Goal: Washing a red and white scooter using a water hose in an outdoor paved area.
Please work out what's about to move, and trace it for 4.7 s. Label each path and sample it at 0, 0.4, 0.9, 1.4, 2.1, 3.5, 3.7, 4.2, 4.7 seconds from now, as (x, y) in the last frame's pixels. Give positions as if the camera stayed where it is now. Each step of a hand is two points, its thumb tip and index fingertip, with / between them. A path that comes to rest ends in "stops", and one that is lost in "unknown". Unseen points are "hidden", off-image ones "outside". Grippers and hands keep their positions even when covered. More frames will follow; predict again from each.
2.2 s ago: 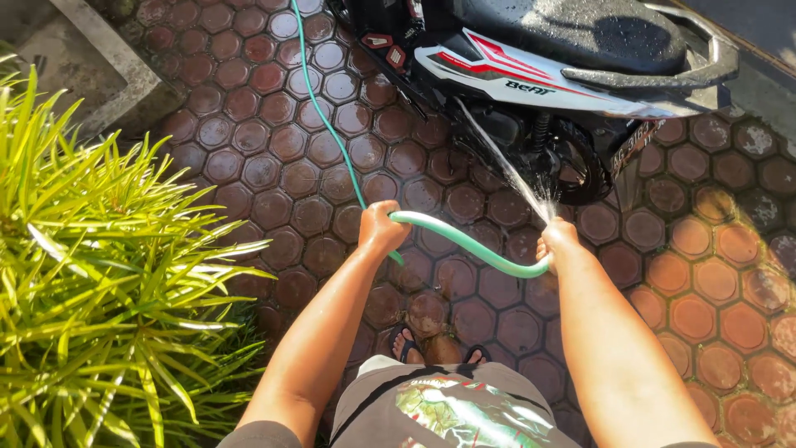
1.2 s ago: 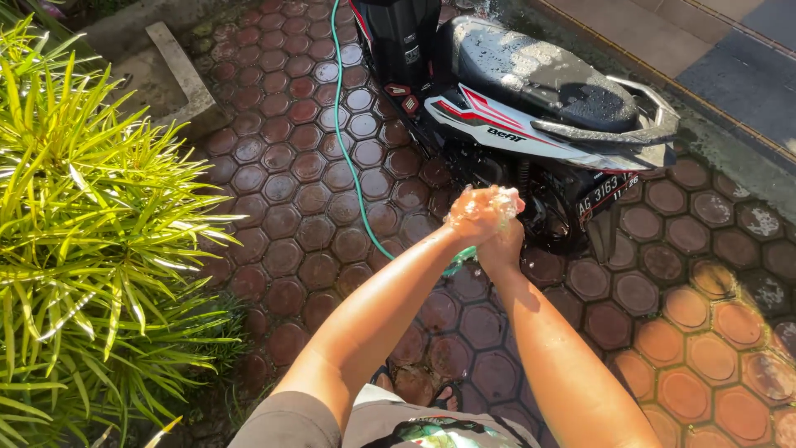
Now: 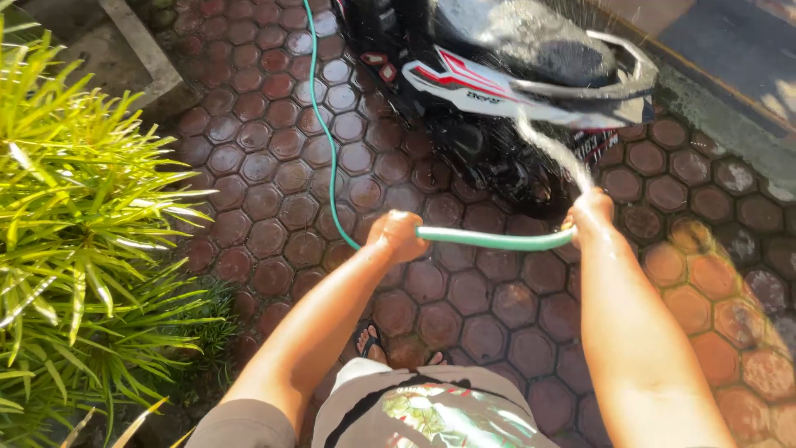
green water hose: (491, 240) (509, 243) (530, 283) (522, 306) (518, 296) (459, 198) (411, 168) (319, 58) outside
left hand: (424, 236)/(417, 238) (455, 217)/(445, 214) (486, 252)/(476, 249) (482, 276)/(470, 271) (470, 270)/(461, 266) (391, 194)/(380, 191) (344, 154)/(338, 156) (250, 37)/(245, 42) outside
right hand: (584, 198)/(572, 208) (622, 223)/(605, 232) (624, 275)/(608, 283) (615, 286)/(601, 287) (623, 278)/(599, 284) (536, 139)/(532, 146) (485, 121)/(479, 126) (404, 25)/(395, 37) (351, 7)/(346, 7)

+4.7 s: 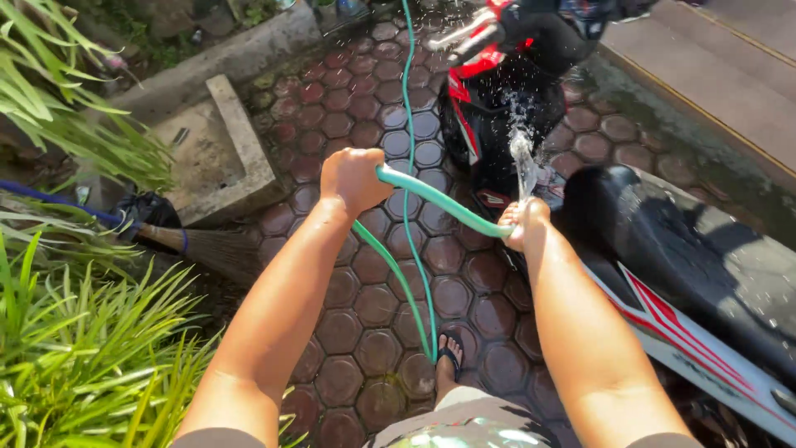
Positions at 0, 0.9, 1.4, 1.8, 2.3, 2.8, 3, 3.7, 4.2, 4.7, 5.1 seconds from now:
green water hose: (442, 200) (305, 12) outside outside outside (360, 1) (343, 6) outside outside outside outside
left hand: (386, 180)/(378, 177) outside unknown
right hand: (522, 206)/(520, 211) (396, 49)/(387, 55) (379, 8)/(370, 13) (406, 19)/(392, 21) (429, 36)/(422, 32) (398, 28)/(389, 24) (372, 27)/(364, 24) (289, 17)/(288, 14) outside outside outside

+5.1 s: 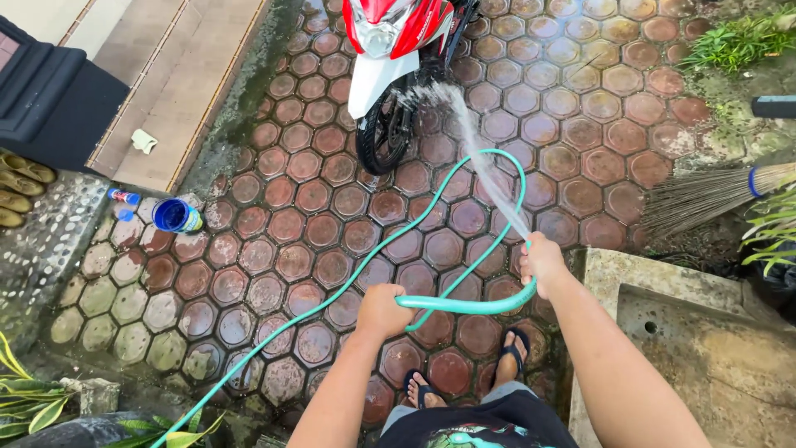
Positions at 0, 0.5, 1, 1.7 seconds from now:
green water hose: (466, 306) (499, 257) (514, 247) (507, 239)
left hand: (412, 303)/(403, 307) (451, 265)/(442, 269) (473, 258)/(463, 267) (463, 254)/(454, 264)
right hand: (534, 235)/(529, 247) (545, 192)/(543, 203) (554, 178)/(552, 189) (556, 178)/(553, 185)

